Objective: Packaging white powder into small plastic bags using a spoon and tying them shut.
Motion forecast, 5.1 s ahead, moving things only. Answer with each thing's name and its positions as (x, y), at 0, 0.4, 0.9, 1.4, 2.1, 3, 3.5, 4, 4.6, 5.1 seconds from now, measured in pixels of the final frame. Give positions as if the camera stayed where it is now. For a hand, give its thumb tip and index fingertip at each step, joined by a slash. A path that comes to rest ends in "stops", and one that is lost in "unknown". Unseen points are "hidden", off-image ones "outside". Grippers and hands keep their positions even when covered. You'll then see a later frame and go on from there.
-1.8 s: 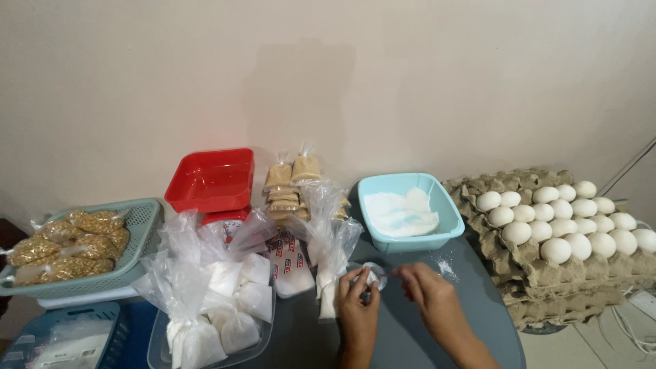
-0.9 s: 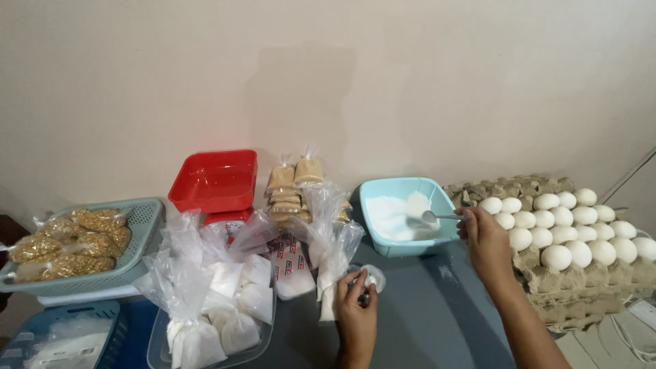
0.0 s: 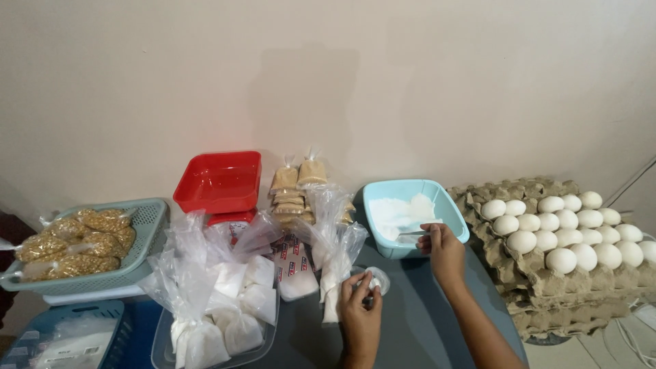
long metal spoon: (416, 233) (419, 235) (425, 236) (429, 235) (424, 270) (389, 280) (422, 250) (422, 228) (415, 230) (422, 235)
right hand: (437, 225)/(422, 230) (454, 230)/(437, 231) (467, 237)/(450, 235) (473, 238)/(457, 235) (477, 260)/(456, 263) (393, 288)/(390, 284) (466, 251)/(450, 255) (443, 222)/(430, 226) (443, 225)/(426, 228) (466, 239)/(450, 235)

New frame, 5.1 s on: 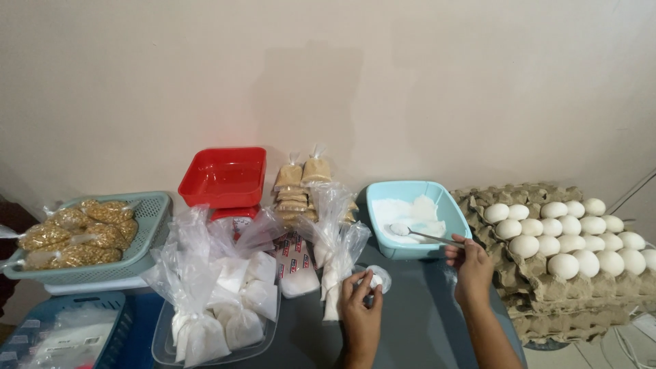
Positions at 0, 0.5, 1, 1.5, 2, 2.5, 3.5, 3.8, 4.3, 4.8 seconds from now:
long metal spoon: (426, 236) (433, 244) (424, 275) (403, 277) (397, 280) (446, 238) (418, 236) (419, 236) (425, 237) (436, 239)
right hand: (470, 241)/(454, 237) (490, 247)/(469, 245) (474, 265)/(453, 268) (436, 269)/(421, 276) (414, 295)/(403, 290) (487, 237)/(470, 238) (444, 230)/(429, 233) (455, 232)/(439, 233) (469, 241)/(453, 239) (488, 243)/(469, 241)

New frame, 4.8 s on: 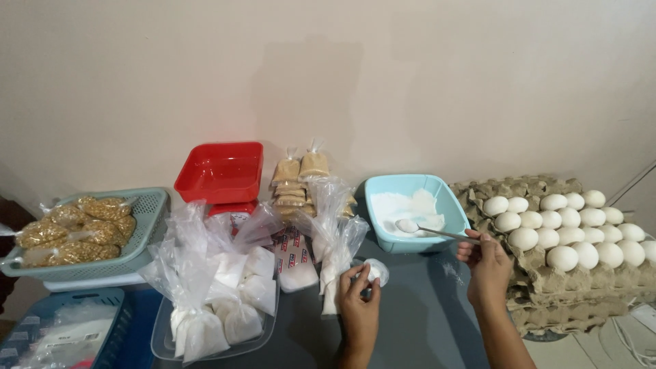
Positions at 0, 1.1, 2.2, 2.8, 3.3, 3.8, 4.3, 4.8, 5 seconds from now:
long metal spoon: (435, 232) (405, 268) (408, 269) (423, 216) (413, 220) (413, 221) (417, 224) stops
right hand: (486, 235)/(467, 233) (441, 257)/(425, 264) (447, 275)/(432, 273) (444, 209)/(431, 213) (433, 214)/(418, 215) (446, 217)/(431, 217) (455, 222)/(439, 221) (454, 220)/(437, 221) (460, 221)/(443, 220)

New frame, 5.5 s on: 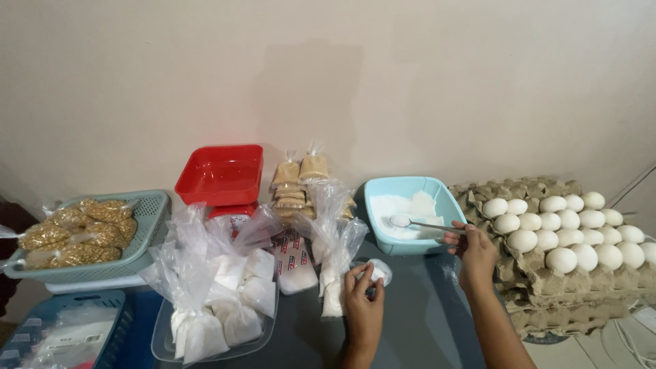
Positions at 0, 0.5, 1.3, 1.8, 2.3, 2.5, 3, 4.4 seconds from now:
long metal spoon: (427, 225) (427, 258) (395, 262) (423, 229) (398, 233) stops
small clear plastic bag of white powder: (378, 275) (377, 273) (378, 269) (376, 267) (374, 268) (373, 268) (375, 278) (362, 235)
left hand: (379, 279)/(374, 264) (376, 274)/(371, 259) (376, 271)/(372, 254) (370, 269)/(375, 260) (380, 277)/(375, 265) (372, 270)/(372, 264) (375, 266)/(373, 263) (366, 245)/(346, 236)
right hand: (470, 226)/(454, 224) (476, 248)/(456, 251) (407, 259)/(401, 264) (460, 223)/(443, 227) (403, 237)/(395, 228) (398, 245)/(396, 227) (414, 261)/(411, 255) (384, 295)/(398, 258)

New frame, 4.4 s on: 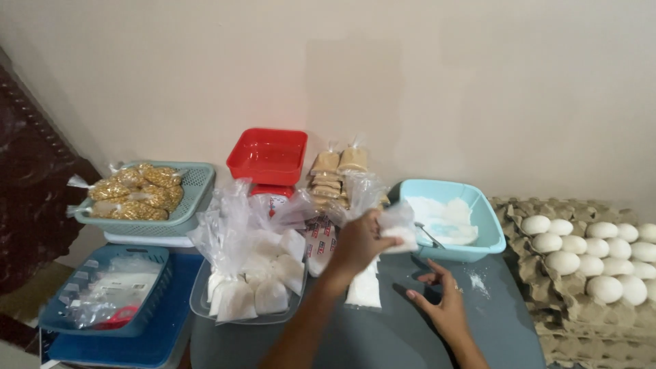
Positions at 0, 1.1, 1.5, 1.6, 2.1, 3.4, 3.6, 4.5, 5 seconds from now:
small clear plastic bag of white powder: (398, 231) (275, 149) (274, 153) (273, 154) (273, 155) (275, 157) (274, 155) (366, 187) (408, 274)
left hand: (401, 240)/(382, 229) (278, 152)/(267, 150) (274, 156)/(261, 157) (274, 155)/(258, 155) (269, 151)/(253, 145) (256, 166)/(263, 167) (253, 152)/(261, 161) (354, 191)/(357, 186) (401, 280)/(399, 276)
right hand: (410, 293)/(429, 260) (410, 287)/(422, 264) (410, 286)/(422, 265) (410, 286)/(422, 265) (411, 287)/(422, 265) (411, 287)/(422, 268) (410, 288)/(421, 268) (423, 281)/(423, 266) (416, 288)/(420, 277)

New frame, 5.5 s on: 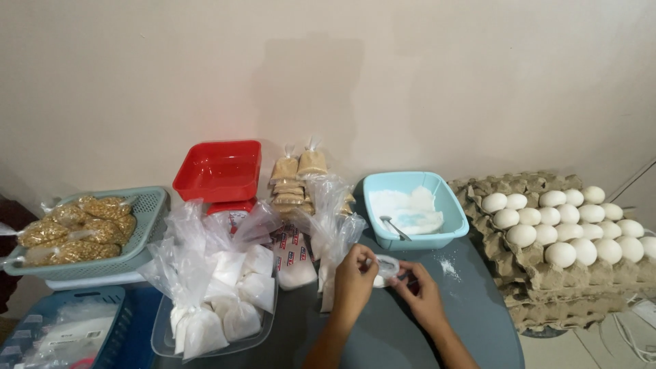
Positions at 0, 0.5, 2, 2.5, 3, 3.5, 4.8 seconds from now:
long metal spoon: (395, 228) (395, 228) (395, 228) (395, 228) (396, 212) (427, 208) (418, 208)
left hand: (375, 262)/(375, 261) (374, 271)/(383, 271) (363, 274)/(371, 261) (367, 272)/(375, 267) (373, 276)/(378, 263) stops
right hand: (396, 278)/(394, 265) (397, 269)/(391, 264) (376, 260)/(384, 262) (397, 250)/(404, 235) (400, 210)/(392, 204) (445, 204)/(435, 202) (456, 208)/(443, 206)

